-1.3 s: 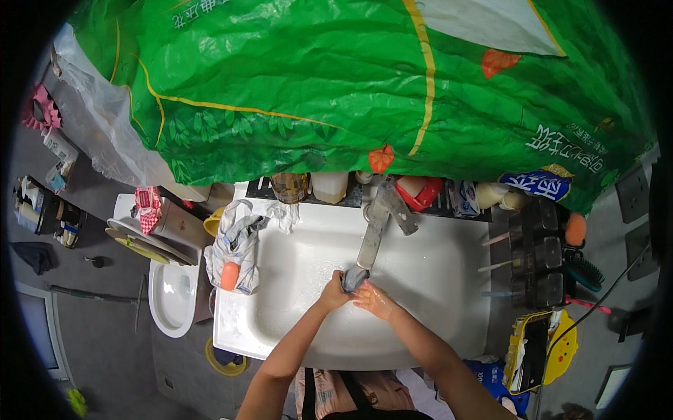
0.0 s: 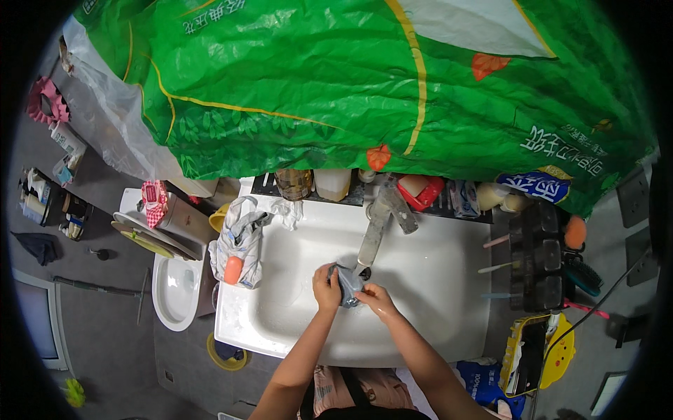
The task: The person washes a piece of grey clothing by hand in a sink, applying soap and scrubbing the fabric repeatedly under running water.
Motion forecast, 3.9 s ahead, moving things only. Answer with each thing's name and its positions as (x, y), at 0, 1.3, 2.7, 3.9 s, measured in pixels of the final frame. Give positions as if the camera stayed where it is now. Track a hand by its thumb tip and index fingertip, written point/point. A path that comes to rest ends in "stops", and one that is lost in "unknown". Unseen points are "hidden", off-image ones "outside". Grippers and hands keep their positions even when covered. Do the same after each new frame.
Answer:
small grey garment: (349, 285) (352, 285) (343, 273) (360, 283)
left hand: (334, 269)/(332, 264) (338, 269)/(347, 273) (347, 285)/(340, 267) (362, 280)/(356, 273)
right hand: (356, 294)/(360, 295) (365, 276)/(361, 272) (365, 273)/(353, 281) (364, 273)/(355, 274)

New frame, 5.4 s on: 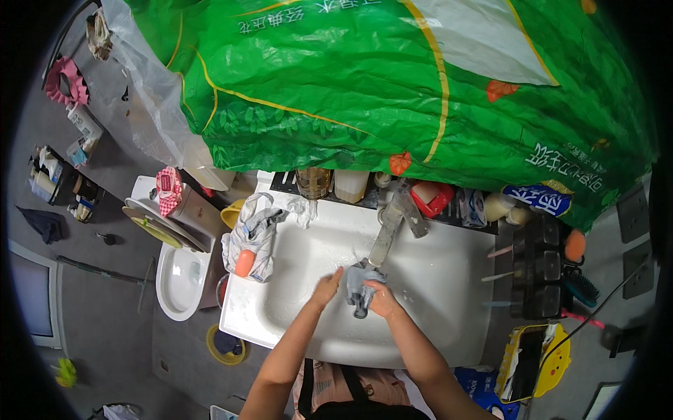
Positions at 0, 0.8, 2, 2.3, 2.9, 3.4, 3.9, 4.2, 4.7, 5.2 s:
small grey garment: (362, 285) (355, 280) (369, 282) (363, 284) (355, 312) (352, 309) (344, 296) (369, 305) (358, 301) (340, 295)
left hand: (335, 267)/(340, 280) (339, 270)/(347, 268) (357, 267)/(362, 266) (349, 270)/(352, 271) (359, 295)/(371, 302) (349, 305)/(349, 301) (356, 295)/(355, 306) (367, 311)/(368, 320) (368, 306)/(359, 312) (350, 308)/(336, 300)
right hand: (366, 281)/(358, 276) (384, 275)/(382, 277) (423, 255)/(420, 239) (400, 282)/(403, 260) (362, 299)/(357, 293) (347, 319)/(351, 323) (368, 283)/(349, 299) (384, 283)/(372, 294) (353, 277)/(355, 290) (366, 284)/(362, 283)

